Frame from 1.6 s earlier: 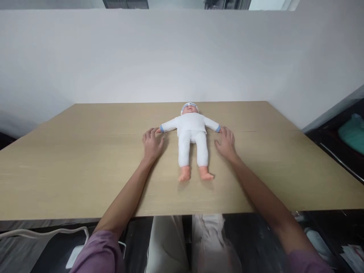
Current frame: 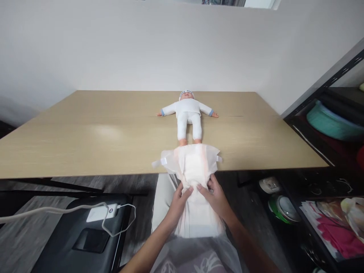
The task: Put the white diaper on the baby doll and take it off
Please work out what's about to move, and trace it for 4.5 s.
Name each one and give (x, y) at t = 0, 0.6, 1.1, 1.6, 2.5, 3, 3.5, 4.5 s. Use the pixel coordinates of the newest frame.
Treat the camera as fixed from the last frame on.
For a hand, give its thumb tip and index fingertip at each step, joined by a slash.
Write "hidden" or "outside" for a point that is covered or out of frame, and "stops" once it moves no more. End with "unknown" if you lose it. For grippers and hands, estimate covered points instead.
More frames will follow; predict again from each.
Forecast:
white diaper: (195, 188) (194, 183) (190, 175) (188, 170) (188, 146) (188, 134) stops
left hand: (193, 186)/(193, 179) (193, 185)/(192, 181) (170, 162)/(176, 155) (190, 145)/(198, 145) (197, 104)/(197, 98) (195, 118)/(196, 111) (176, 140)/(180, 133) (182, 144)/(182, 135)
right hand: (198, 185)/(199, 175) (197, 171)/(199, 163) (188, 167)/(181, 154) (187, 167)/(181, 154) unknown

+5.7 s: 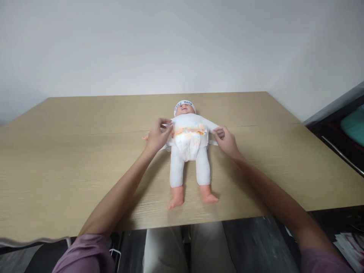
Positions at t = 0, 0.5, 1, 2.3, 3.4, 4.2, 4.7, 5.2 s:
left hand: (175, 125)/(171, 123) (207, 139)/(201, 131) (204, 141)/(200, 130) (171, 130)/(170, 138) (177, 152)/(180, 156) (185, 159)/(178, 163) (185, 158)/(181, 161) (184, 156)/(175, 150)
right hand: (212, 132)/(214, 132) (213, 142)/(219, 144) (200, 127)/(204, 133) (180, 136)/(180, 136) (187, 150)/(189, 148) (191, 160)/(192, 160) (191, 161)/(193, 157) (195, 154)/(202, 150)

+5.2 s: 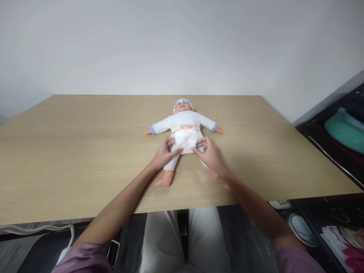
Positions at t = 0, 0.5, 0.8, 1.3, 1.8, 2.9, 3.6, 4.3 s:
baby doll in white outfit: (185, 127) (185, 127) (185, 127) (186, 129) (198, 159) outside outside outside
white diaper: (185, 140) (186, 140) (186, 140) (187, 140) (207, 170) outside outside outside
left hand: (183, 149)/(174, 144) (182, 146)/(179, 151) (181, 145)/(177, 149) (168, 133)/(163, 123) (171, 156)/(160, 150) outside outside outside
right hand: (193, 147)/(199, 145) (191, 147)/(196, 152) (194, 145)/(196, 147) (205, 129)/(208, 120) (212, 138)/(206, 128) (215, 255)/(206, 235) (227, 254)/(220, 249) outside

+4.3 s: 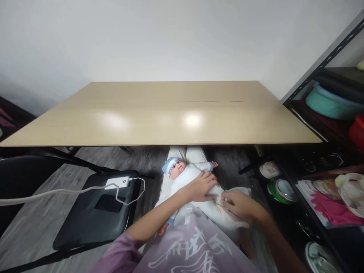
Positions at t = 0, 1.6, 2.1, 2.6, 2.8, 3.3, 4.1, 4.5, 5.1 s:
baby doll in white outfit: (198, 190) (191, 196) (190, 195) (191, 197) (190, 197) (189, 199) (188, 198) (197, 189) (196, 133)
white diaper: (223, 200) (201, 159) (201, 157) stops
left hand: (217, 198)/(219, 189) (217, 212)/(218, 200) (217, 210)/(218, 197) (216, 214)/(219, 200) (216, 214)/(218, 201) (217, 217)/(218, 202) (168, 209)/(163, 198) (169, 188)/(163, 173) (176, 129)/(172, 121)
right hand: (222, 202)/(227, 208) (204, 156)/(208, 157) (207, 145)/(208, 145) unknown

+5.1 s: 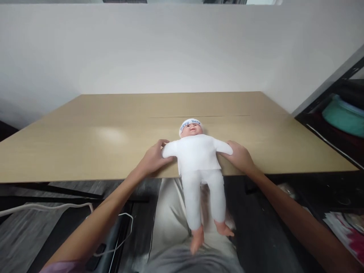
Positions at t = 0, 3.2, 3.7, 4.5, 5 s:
baby doll in white outfit: (199, 165) (191, 107) stops
white diaper: outside outside outside outside (204, 228)
left hand: (173, 157)/(168, 144) (169, 201)/(171, 195) (172, 203)/(173, 197) (218, 253)/(213, 229) (200, 212)/(196, 192)

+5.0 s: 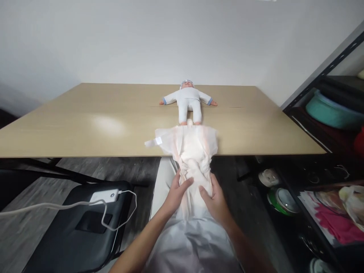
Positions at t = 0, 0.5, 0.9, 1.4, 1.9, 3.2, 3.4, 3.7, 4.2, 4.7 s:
baby doll in white outfit: (188, 97) (188, 97) (188, 97) (188, 97) (188, 97) (184, 90) (184, 91) (186, 94) (186, 98) (186, 98)
white diaper: (193, 168) (190, 165) (190, 154) (192, 152) (193, 153) (186, 123) (185, 119) (185, 116) stops
left hand: (193, 176)/(191, 166) (191, 169)/(191, 164) (187, 165)/(185, 160) (177, 127)/(187, 116) (190, 126)/(198, 124) (192, 87)/(194, 81) (193, 94)/(195, 88) (191, 111)/(194, 104) (172, 124)/(177, 119) (171, 121)/(178, 120)
right hand: (200, 184)/(200, 172) (198, 162)/(198, 150) (187, 150)/(182, 138) (189, 150)/(182, 138) (186, 147)/(182, 137) unknown

